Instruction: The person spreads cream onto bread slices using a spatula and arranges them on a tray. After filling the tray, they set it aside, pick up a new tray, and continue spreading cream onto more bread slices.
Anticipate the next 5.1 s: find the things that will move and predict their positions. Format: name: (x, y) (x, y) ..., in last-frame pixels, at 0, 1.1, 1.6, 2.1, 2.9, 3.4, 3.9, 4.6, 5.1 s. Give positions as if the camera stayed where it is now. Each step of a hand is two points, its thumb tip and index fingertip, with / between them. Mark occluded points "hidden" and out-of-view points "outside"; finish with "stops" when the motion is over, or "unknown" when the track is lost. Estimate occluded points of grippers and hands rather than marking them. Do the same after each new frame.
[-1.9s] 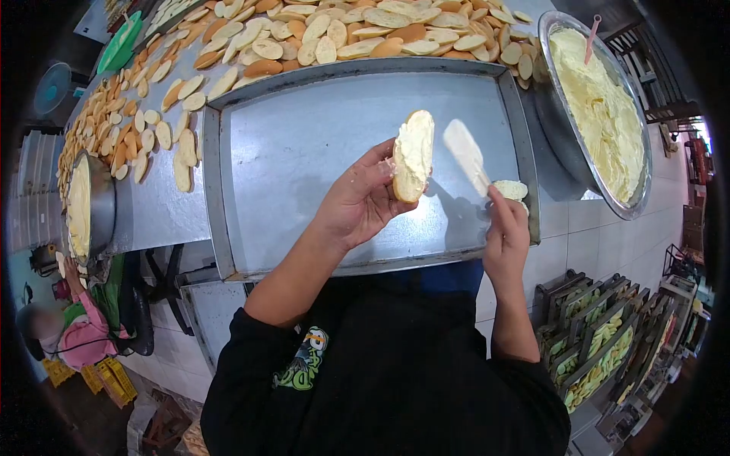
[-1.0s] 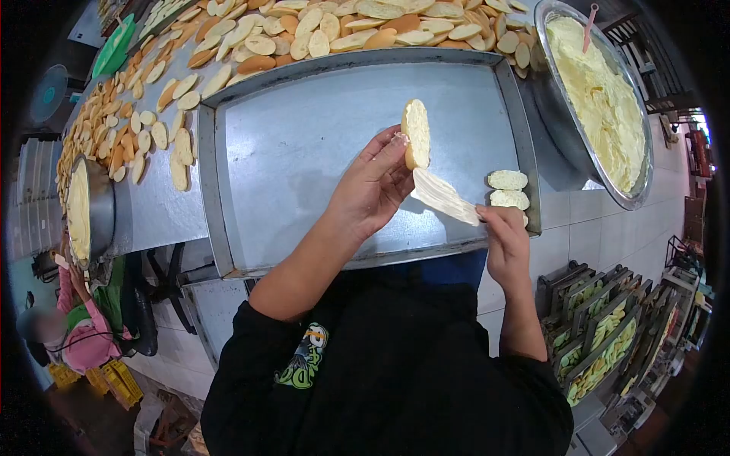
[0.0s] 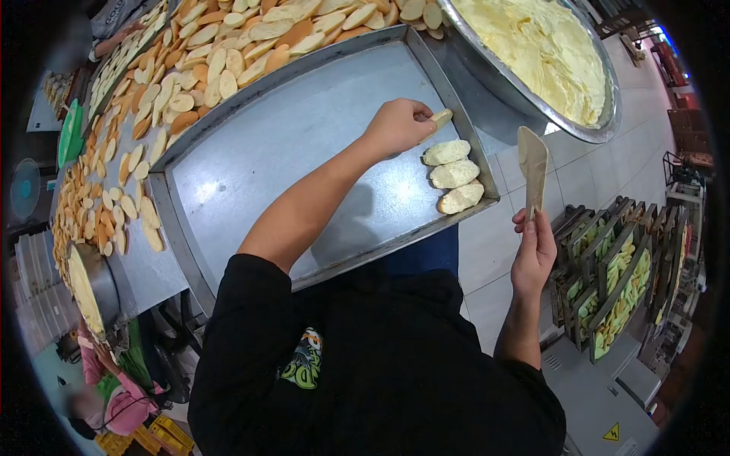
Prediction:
plastic spatula: (533, 177) (499, 161) (474, 160) (562, 154) (573, 79) (573, 49) (560, 60) (393, 161) (392, 165)
oval bread slice: (437, 120) (435, 137) stops
oval bread slice: hidden hidden hidden hidden (254, 3) (258, 4) (302, 70) (300, 173) (323, 185)
left hand: (430, 126)/(428, 116) (411, 108)/(411, 100) (257, 35)/(249, 32) (258, 15)/(239, 7) (262, 27)/(261, 14) (246, 10)/(245, 5) (277, 87)/(313, 69) (282, 186)/(317, 139) (308, 200)/(330, 151)
right hand: (527, 224)/(528, 201) (511, 208)/(507, 187) (492, 205)/(486, 186) (559, 194)/(554, 180) (605, 61)/(602, 56) (592, 68)/(586, 64) (579, 101)/(562, 86) (454, 187)/(427, 172) (442, 199)/(419, 190)

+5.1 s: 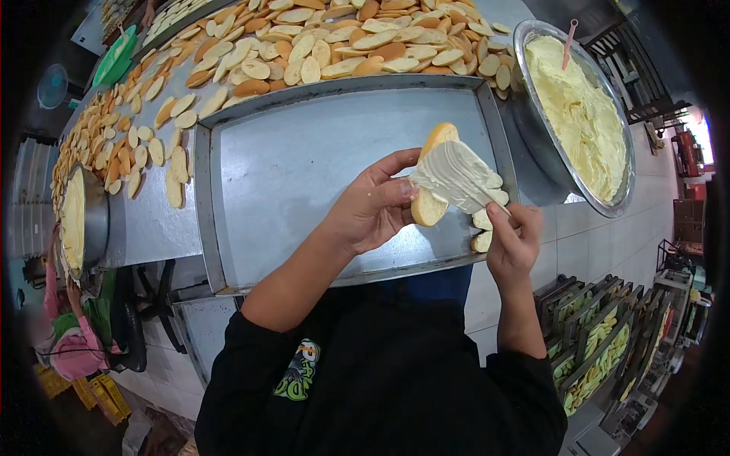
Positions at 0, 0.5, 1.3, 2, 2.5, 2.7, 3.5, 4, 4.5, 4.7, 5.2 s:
plastic spatula: (465, 182) (501, 153) (456, 160) (451, 203) (564, 214) (567, 219) (544, 199) (539, 193) (540, 203) (530, 193) (517, 195)
oval bread slice: (435, 174) (431, 190) (429, 167) (412, 158) (464, 147) (475, 151) (480, 154) stops
left hand: (410, 184)/(429, 152) (405, 204)/(424, 167) (411, 174)/(420, 149) (393, 154)/(406, 152) (462, 138)/(464, 143) (470, 137)/(466, 134) (447, 118)/(448, 119) (327, 42)/(322, 34) (333, 8)/outside (322, 5)/outside (337, 52)/(340, 37)
right hand: (495, 222)/(487, 207) (505, 211)/(506, 190) (475, 210)/(472, 191) (476, 231)/(469, 217) (548, 248)/(553, 229) (551, 251)/(554, 235) (536, 236)/(536, 220) (535, 226)/(529, 215) (536, 234)/(530, 225) (530, 224)/(524, 214) (519, 232)/(515, 220)

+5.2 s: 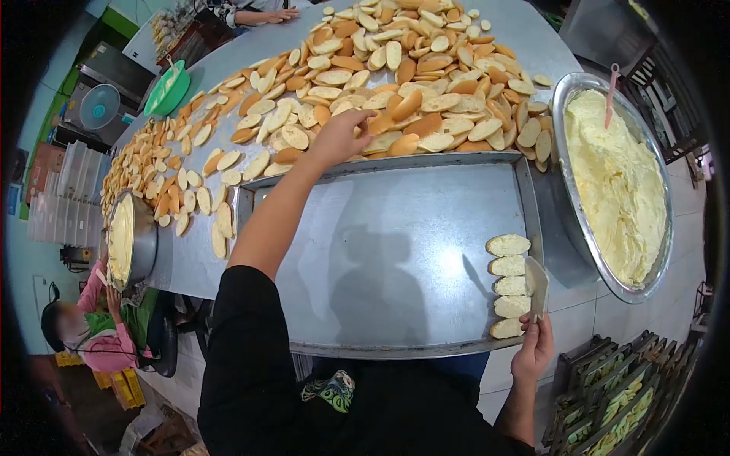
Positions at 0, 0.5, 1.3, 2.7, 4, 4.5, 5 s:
plastic spatula: (536, 290) (536, 309) (466, 269) (643, 192) (495, 289) (488, 268) (471, 280)
large oval bread slice: (379, 123) (378, 126) (447, 284) (363, 249) (418, 302) (421, 320) (408, 305)
left hand: (371, 134)/(374, 117) (377, 139)/(373, 115) (423, 273)/(454, 253) (331, 251)/(359, 237) (398, 298)/(421, 261) (400, 329)/(428, 276) (389, 312)/(412, 258)
right hand: (532, 326)/(530, 315) (530, 350)/(532, 334) (480, 317)/(483, 299) (651, 205)/(650, 201) (516, 330)/(512, 316) (506, 318)/(502, 302) (490, 322)/(488, 307)

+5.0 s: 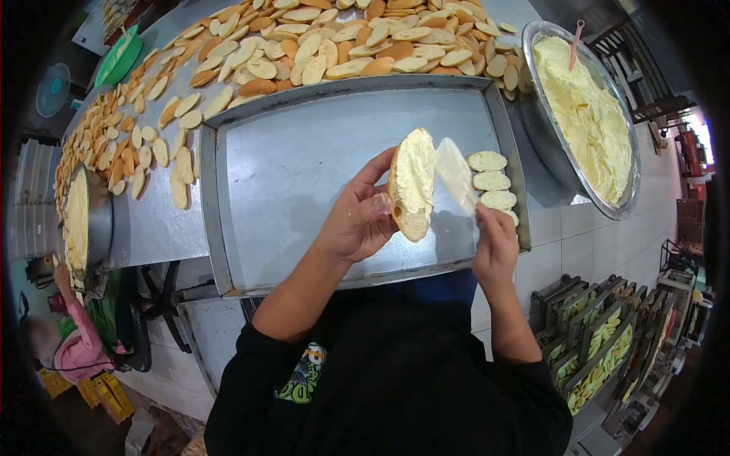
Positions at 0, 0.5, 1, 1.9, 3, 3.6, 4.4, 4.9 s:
plastic spatula: (459, 180) (442, 175) (440, 213) (527, 208) (533, 216) (521, 196) (529, 208) (528, 210)
large oval bread slice: (413, 184) (419, 182) (419, 170) (453, 127) (482, 131) stops
long oval bread slice: hidden hidden hidden hidden hidden outside outside (367, 7)
left hand: (388, 199)/(402, 147) (399, 182)/(412, 157) (399, 166)/(413, 155) (447, 119)/(452, 114) (462, 118)/(462, 110) (349, 20)/(344, 16) (357, 2)/outside (360, 21)/(362, 1)
right hand: (484, 225)/(482, 205) (469, 216)/(461, 200) (473, 231)/(463, 220) (527, 246)/(525, 228) (534, 250)/(532, 233) (526, 228)/(518, 218) (532, 233)/(522, 225) (531, 236)/(522, 228)

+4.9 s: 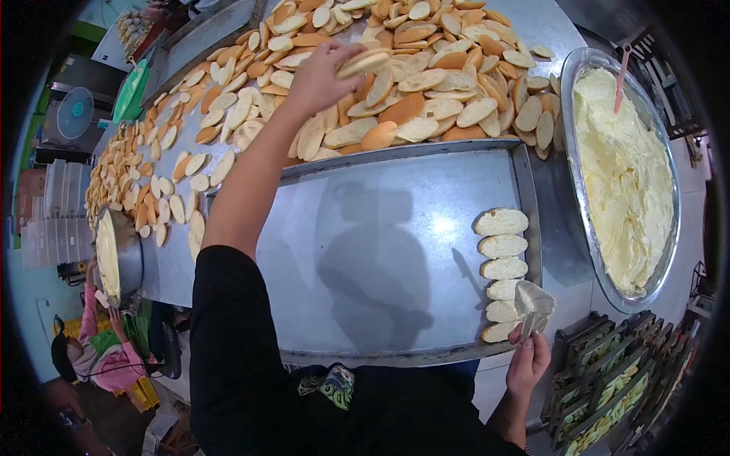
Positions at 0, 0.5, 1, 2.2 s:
plastic spatula: (533, 310) (614, 267) (656, 262) (670, 207)
long oval bread slice: (363, 63) (367, 84) (338, 71) (337, 166)
left hand: (361, 78)/(361, 50) (348, 75)/(348, 65) (326, 74)/(330, 61) (295, 159)/(336, 148)
right hand: (528, 341)/(522, 328) (594, 317)/(597, 291) (636, 313)/(639, 292) (677, 235)/(670, 220)

